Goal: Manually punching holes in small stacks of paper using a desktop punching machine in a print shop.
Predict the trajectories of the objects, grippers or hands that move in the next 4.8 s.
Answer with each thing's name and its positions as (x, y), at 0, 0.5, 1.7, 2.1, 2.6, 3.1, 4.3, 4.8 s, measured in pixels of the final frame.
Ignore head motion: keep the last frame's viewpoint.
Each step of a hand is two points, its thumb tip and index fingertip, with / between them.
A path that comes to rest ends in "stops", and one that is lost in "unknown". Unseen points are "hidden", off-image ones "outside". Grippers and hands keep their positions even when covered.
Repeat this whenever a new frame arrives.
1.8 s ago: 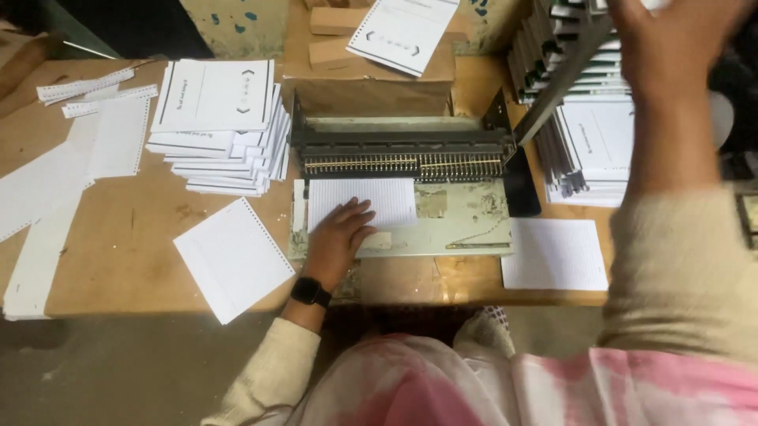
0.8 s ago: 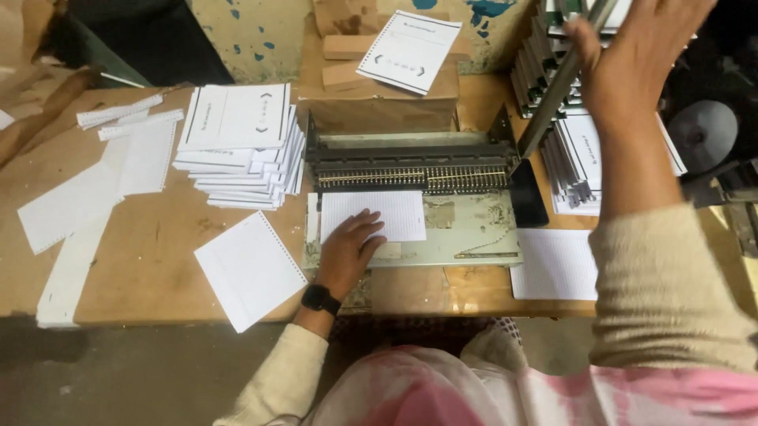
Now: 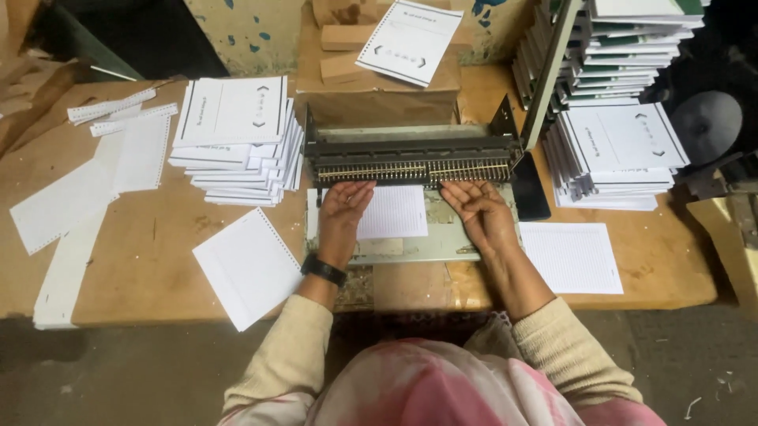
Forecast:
thin stack of lined paper: (374, 212) (374, 212) (255, 262) (250, 267) stops
thin stack of lined paper: (568, 257) (568, 257) (568, 257) (568, 257) (568, 257) (572, 251) (571, 254) (544, 249)
left hand: (365, 209)/(354, 184) (372, 203)/(357, 182) (223, 269)/(206, 262) (335, 228)/(341, 222) (596, 268)/(601, 258) (602, 255)/(589, 252) (611, 261)/(595, 256) (555, 300)/(551, 303)
right hand: (467, 211)/(469, 182) (465, 222)/(449, 190) (504, 253)/(482, 234) (648, 293)/(642, 284) (633, 287)/(635, 279) (623, 282)/(623, 275) (619, 279)/(622, 266) (600, 283)/(610, 267)

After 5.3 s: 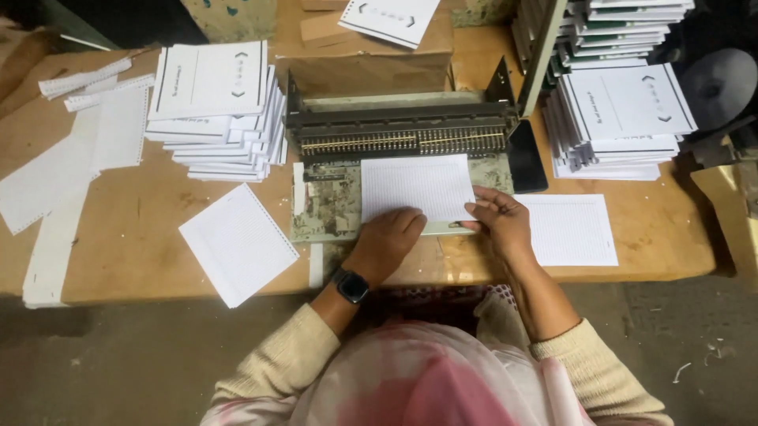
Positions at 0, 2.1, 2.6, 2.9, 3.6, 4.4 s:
grey metal punch lever: (542, 54) (590, 163) (604, 74) (587, 67) (552, 51) (552, 51)
thin stack of lined paper: (418, 189) (358, 190) stops
left hand: (416, 225)/(422, 220) (370, 214)/(366, 197) (376, 218)/(368, 195) (366, 198)/(365, 182) (352, 175)/(341, 157) (372, 213)/(375, 190)
right hand: (468, 206)/(474, 190) (614, 207)/(648, 196) (668, 65)/(695, 19) unknown

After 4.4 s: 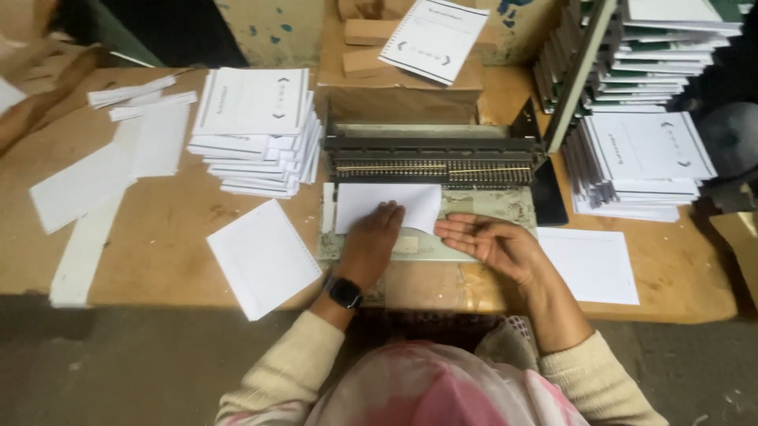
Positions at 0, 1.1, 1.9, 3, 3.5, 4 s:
thin stack of lined paper: (387, 208) (259, 258) stops
thin stack of lined paper: (585, 265) (585, 265) (585, 265) (574, 263) (574, 260) (618, 269)
left hand: (398, 232)/(402, 210) (276, 250)/(261, 235) (602, 281)/(607, 267) (622, 261)/(600, 261) (632, 280)/(612, 268) (576, 312)/(574, 319)
right hand: (479, 237)/(447, 217) (626, 281)/(610, 271) (639, 295)/(636, 288) (633, 295)/(642, 283) (633, 292)/(638, 276) (681, 304)/(693, 295)

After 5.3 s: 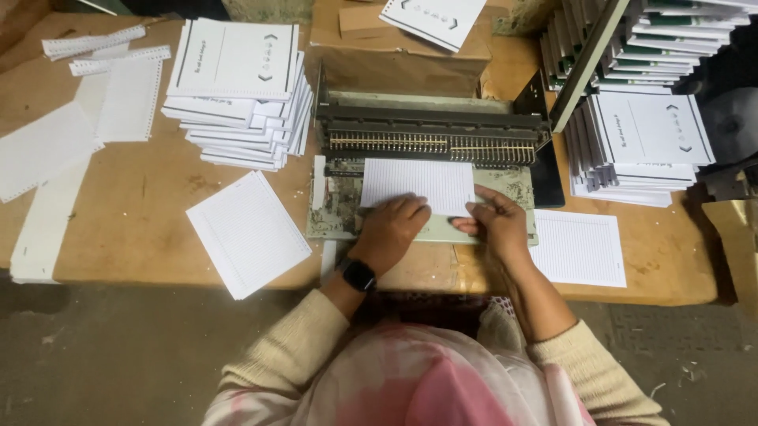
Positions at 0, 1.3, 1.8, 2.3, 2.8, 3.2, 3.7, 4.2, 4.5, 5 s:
grey metal punch lever: (590, 62) (596, 40) (567, 194) (576, 142) (590, 65) stops
thin stack of lined paper: (418, 188) (385, 183) (384, 178) (386, 188) (384, 189) (384, 189) (384, 189) (383, 186) (346, 185) (251, 233)
left hand: (424, 216)/(430, 210) (390, 210)/(389, 195) (386, 210)/(386, 193) (391, 213)/(387, 195) (375, 170)/(365, 154) (375, 177)/(363, 155) (376, 176)/(364, 155) (388, 209)/(395, 187) (300, 223)/(302, 211) (221, 243)/(192, 230)
right hand: (472, 205)/(474, 188) outside (579, 276)/(604, 272) unknown

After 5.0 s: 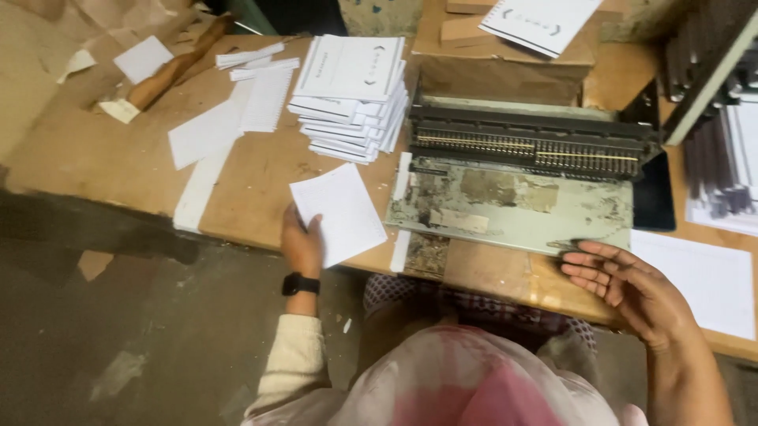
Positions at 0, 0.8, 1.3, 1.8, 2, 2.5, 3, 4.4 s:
thin stack of lined paper: (696, 283) (696, 283) (696, 283) (696, 283) (696, 283) (680, 279) (681, 280) (546, 232)
left hand: (314, 218)/(294, 204) (709, 310)/(723, 295) (693, 302)/(710, 283) (696, 302)/(710, 281) (699, 299)/(711, 278) (754, 293)/(712, 279) (746, 291)/(710, 281) (498, 232)/(483, 221)
right hand: (606, 266)/(578, 246) outside (745, 329)/(741, 321) (746, 322)/(750, 317) outside (743, 336)/(753, 334) (745, 335)/(754, 332) (607, 259)/(624, 243)

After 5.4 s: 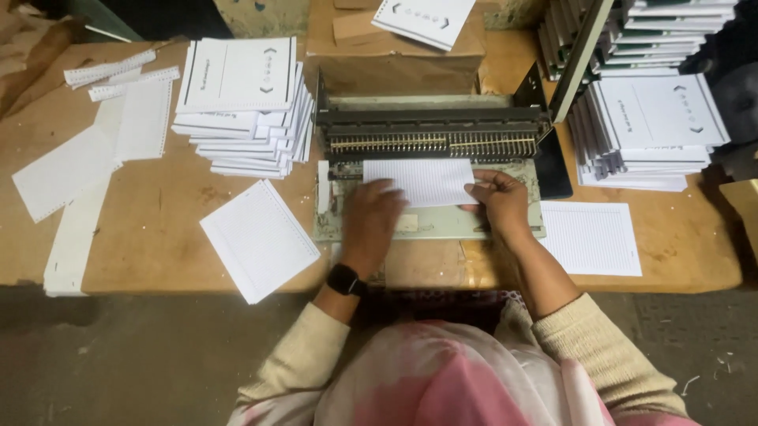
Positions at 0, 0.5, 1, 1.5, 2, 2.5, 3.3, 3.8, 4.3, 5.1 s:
grey metal punch lever: (580, 58) (580, 58) (580, 58) (633, 146) (620, 170) (616, 29) (590, 32) stops
thin stack of lined paper: (419, 183) (388, 185) stops
left hand: (402, 202)/(401, 195) (397, 212)/(397, 199) (396, 213)/(395, 199) (393, 211)/(394, 198) (393, 215)/(393, 199) (391, 212)/(391, 195) (377, 168)/(365, 155) (375, 174)/(366, 158) (373, 173)/(359, 157) (386, 207)/(390, 186)
right hand: (466, 187)/(471, 174) (426, 187)/(442, 169) (524, 83)/(531, 87) (675, 183)/outside (674, 221)/(704, 197) outside (461, 186)/(469, 168) (479, 188)/(481, 166) (497, 193)/(504, 159) (481, 220)/(451, 197)

